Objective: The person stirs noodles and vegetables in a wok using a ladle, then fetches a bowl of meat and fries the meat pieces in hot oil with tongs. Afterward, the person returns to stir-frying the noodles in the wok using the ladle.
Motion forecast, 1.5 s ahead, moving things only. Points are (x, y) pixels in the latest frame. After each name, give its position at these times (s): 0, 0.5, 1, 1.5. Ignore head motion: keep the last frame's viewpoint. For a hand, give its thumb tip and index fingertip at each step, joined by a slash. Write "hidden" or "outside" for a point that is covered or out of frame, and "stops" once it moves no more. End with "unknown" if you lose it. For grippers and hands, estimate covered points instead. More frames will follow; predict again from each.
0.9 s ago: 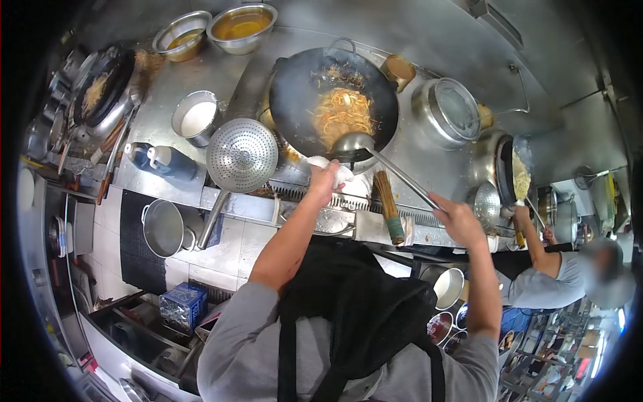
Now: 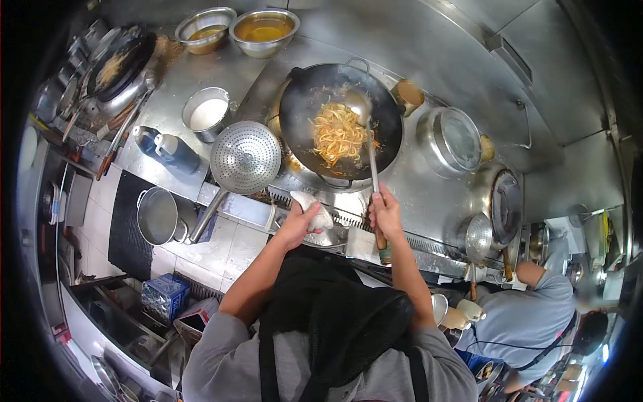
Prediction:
long steel ladle: (371, 148) (367, 142) (401, 168) (415, 222)
white cloth: (312, 211) (330, 185) (325, 184) (256, 217)
left hand: (317, 203)/(311, 196) (335, 175)/(328, 173) (330, 173)/(325, 173) (261, 219)/(256, 207)
right hand: (374, 195)/(377, 184) (391, 202)/(393, 185) (406, 227)/(414, 211) (403, 265)/(413, 253)

